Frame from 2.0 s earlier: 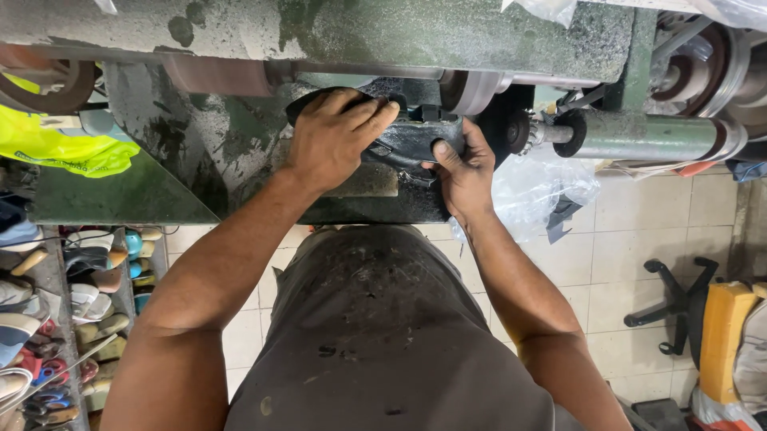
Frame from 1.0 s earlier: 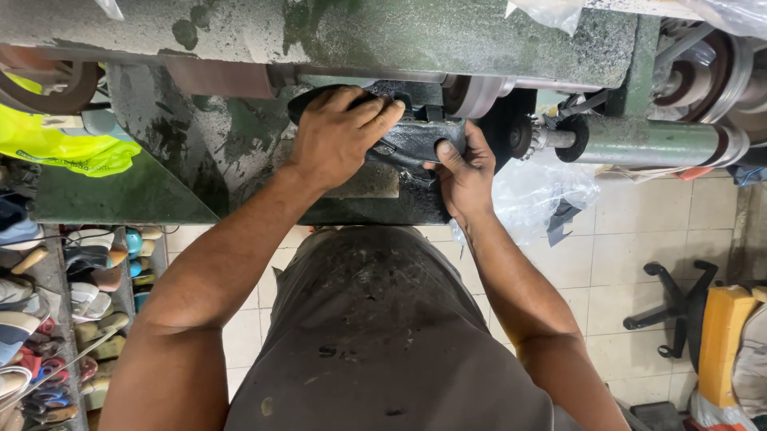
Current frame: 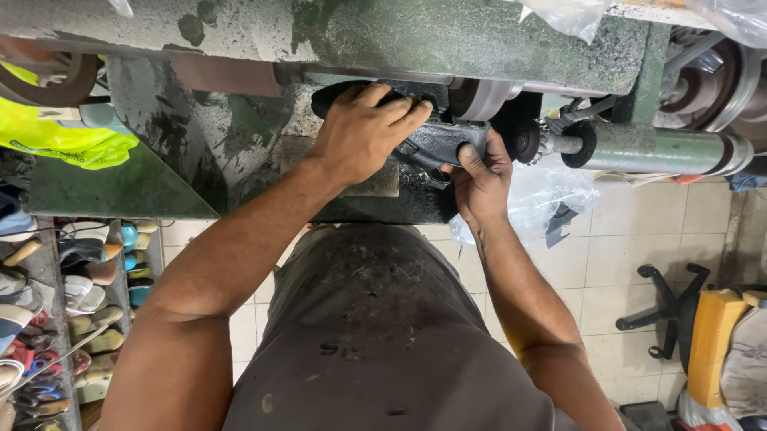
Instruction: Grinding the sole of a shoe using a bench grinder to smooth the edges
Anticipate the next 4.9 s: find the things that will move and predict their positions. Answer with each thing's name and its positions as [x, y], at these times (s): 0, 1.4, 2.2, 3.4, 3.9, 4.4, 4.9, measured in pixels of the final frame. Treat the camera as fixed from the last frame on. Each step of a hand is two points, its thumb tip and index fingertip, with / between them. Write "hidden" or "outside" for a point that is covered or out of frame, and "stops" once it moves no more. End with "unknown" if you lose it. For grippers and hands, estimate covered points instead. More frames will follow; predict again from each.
black heeled shoe: [411, 127] [395, 128] [402, 128] [395, 131] [386, 122] [387, 131] [398, 126]
left hand: [409, 120]/[426, 105] [392, 119]/[407, 105] [392, 122]/[415, 104] [383, 123]/[405, 106] [363, 118]/[392, 96] [370, 123]/[396, 100] [385, 122]/[406, 96]
right hand: [465, 145]/[472, 125] [451, 144]/[458, 125] [455, 148]/[462, 124] [447, 151]/[456, 124] [435, 136]/[438, 122] [442, 140]/[444, 123] [450, 133]/[450, 129]

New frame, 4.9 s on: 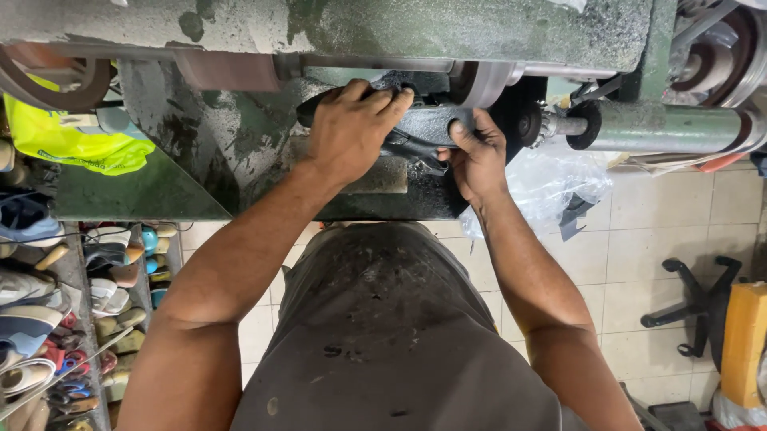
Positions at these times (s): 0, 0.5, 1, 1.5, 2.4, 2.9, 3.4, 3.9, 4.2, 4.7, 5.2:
black heeled shoe: [399, 119] [402, 126] [390, 122] [398, 116] [402, 152] [427, 133] [434, 126] [437, 124] [434, 124] [433, 122] [438, 118]
left hand: [386, 115]/[406, 88] [382, 116]/[409, 97] [366, 112]/[395, 95] [386, 109]/[407, 84] [375, 134]/[397, 112] [411, 110]/[426, 87] [422, 104]/[427, 86] [418, 102]/[421, 90] stops
right hand: [452, 123]/[452, 120] [454, 134]/[461, 113] [441, 130]/[447, 111] [449, 123]/[453, 119] [406, 179]/[441, 155] [413, 168]/[455, 144] [420, 157]/[462, 129] [427, 150]/[465, 124] [421, 155]/[460, 126] [425, 152]/[462, 123] [434, 147]/[467, 118]

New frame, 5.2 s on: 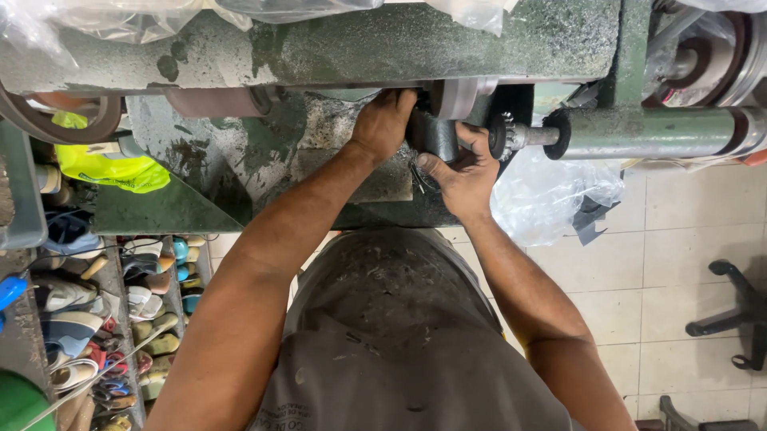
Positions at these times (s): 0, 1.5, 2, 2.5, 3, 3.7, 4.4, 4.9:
black heeled shoe: [429, 127] [421, 131] [424, 129] [436, 128] [421, 131] [422, 136] [415, 130] [408, 126]
left hand: [410, 114]/[411, 102] [412, 102]/[404, 99] [405, 110]/[404, 102] [420, 125]/[414, 99] [397, 117]/[398, 103] [399, 118]/[403, 106] [390, 117]/[391, 105] [394, 113]/[392, 98]
right hand: [424, 156]/[456, 125] [418, 167]/[451, 134] [421, 159]/[452, 128] [435, 157]/[462, 127] [416, 164]/[446, 129] [418, 176]/[451, 136] [421, 159]/[445, 128] [434, 153]/[450, 123]

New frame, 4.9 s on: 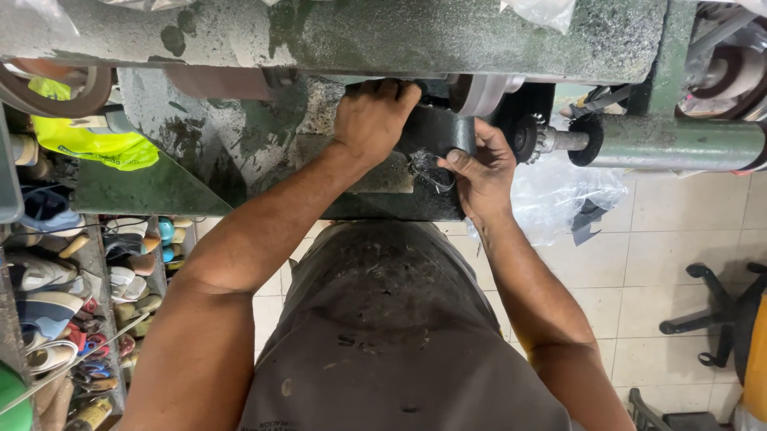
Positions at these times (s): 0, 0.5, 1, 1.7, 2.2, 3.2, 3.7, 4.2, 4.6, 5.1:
black heeled shoe: [422, 123] [408, 144] [398, 159] [408, 128] [412, 128] [413, 125] [410, 130] [393, 126] [410, 125] [413, 118]
left hand: [406, 108]/[406, 93] [388, 129]/[414, 107] [376, 170]/[396, 118] [403, 115]/[411, 103] [409, 116]/[418, 102] [407, 107]/[417, 98] [405, 118]/[414, 106] [387, 116]/[398, 95] [407, 121]/[418, 93] [400, 115]/[419, 82]
right hand: [448, 154]/[466, 124] [461, 173]/[459, 132] [457, 172]/[452, 134] [468, 151]/[474, 124] [473, 151]/[481, 125] [471, 148]/[479, 122] [470, 157]/[481, 125] [451, 157]/[461, 119] [464, 159]/[474, 123] [465, 138]/[470, 120]

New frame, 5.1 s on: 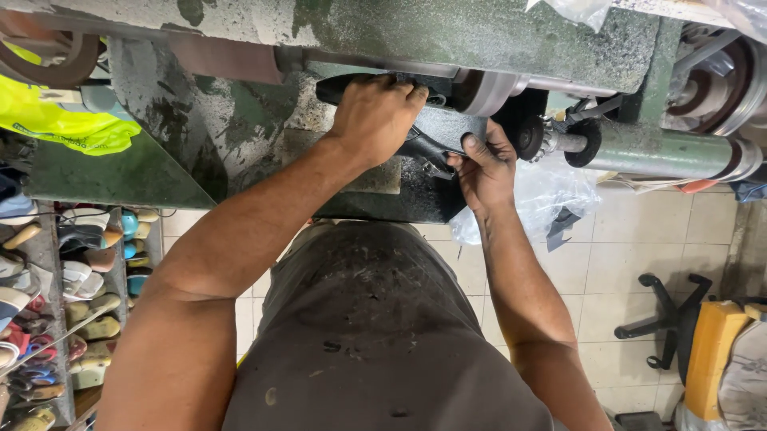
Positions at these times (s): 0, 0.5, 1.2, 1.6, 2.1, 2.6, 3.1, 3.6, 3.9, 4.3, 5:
black heeled shoe: [416, 117] [390, 116] [407, 127] [401, 118] [402, 126] [434, 132] [440, 129] [431, 126] [425, 124] [405, 122] [401, 141]
left hand: [403, 114]/[423, 83] [372, 106]/[393, 83] [406, 119]/[415, 92] [397, 110]/[408, 82] [394, 115]/[407, 91] [393, 113]/[432, 93] [400, 103]/[434, 90] [394, 94]/[423, 84] [388, 101]/[418, 79] [377, 100]/[401, 78] [385, 127]/[400, 111]
right hand: [466, 139]/[470, 123] [442, 133]/[446, 122] [462, 155]/[472, 121] [455, 140]/[459, 121] [446, 159]/[462, 127] [431, 167]/[466, 149] [437, 160]/[471, 145] [435, 155]/[467, 139] [439, 147]/[463, 131] [445, 146]/[461, 122] [441, 183]/[457, 146]

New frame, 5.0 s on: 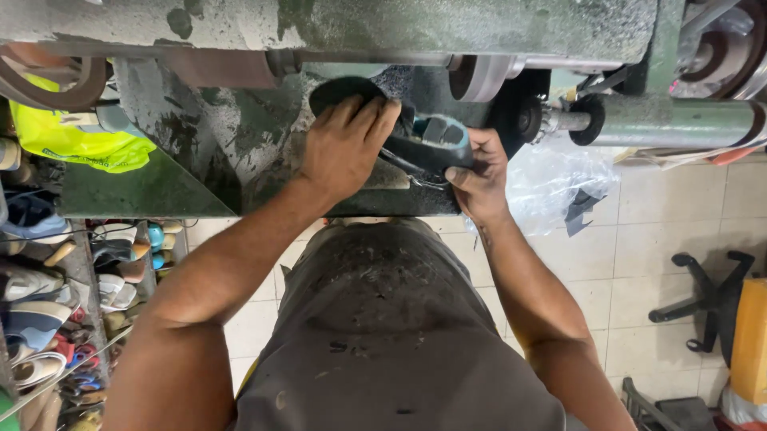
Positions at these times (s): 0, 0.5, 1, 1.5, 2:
black heeled shoe: [400, 132] [414, 206] [458, 276] [532, 385] [557, 416]
left hand: [383, 119]/[395, 100] [391, 213]/[404, 192] [425, 283]/[436, 261] [483, 364]/[497, 345] [449, 386]/[471, 359]
right hand: [445, 171]/[459, 132] [410, 237]/[401, 211] [467, 320]/[425, 287] [539, 416]/[493, 386] outside/[517, 416]

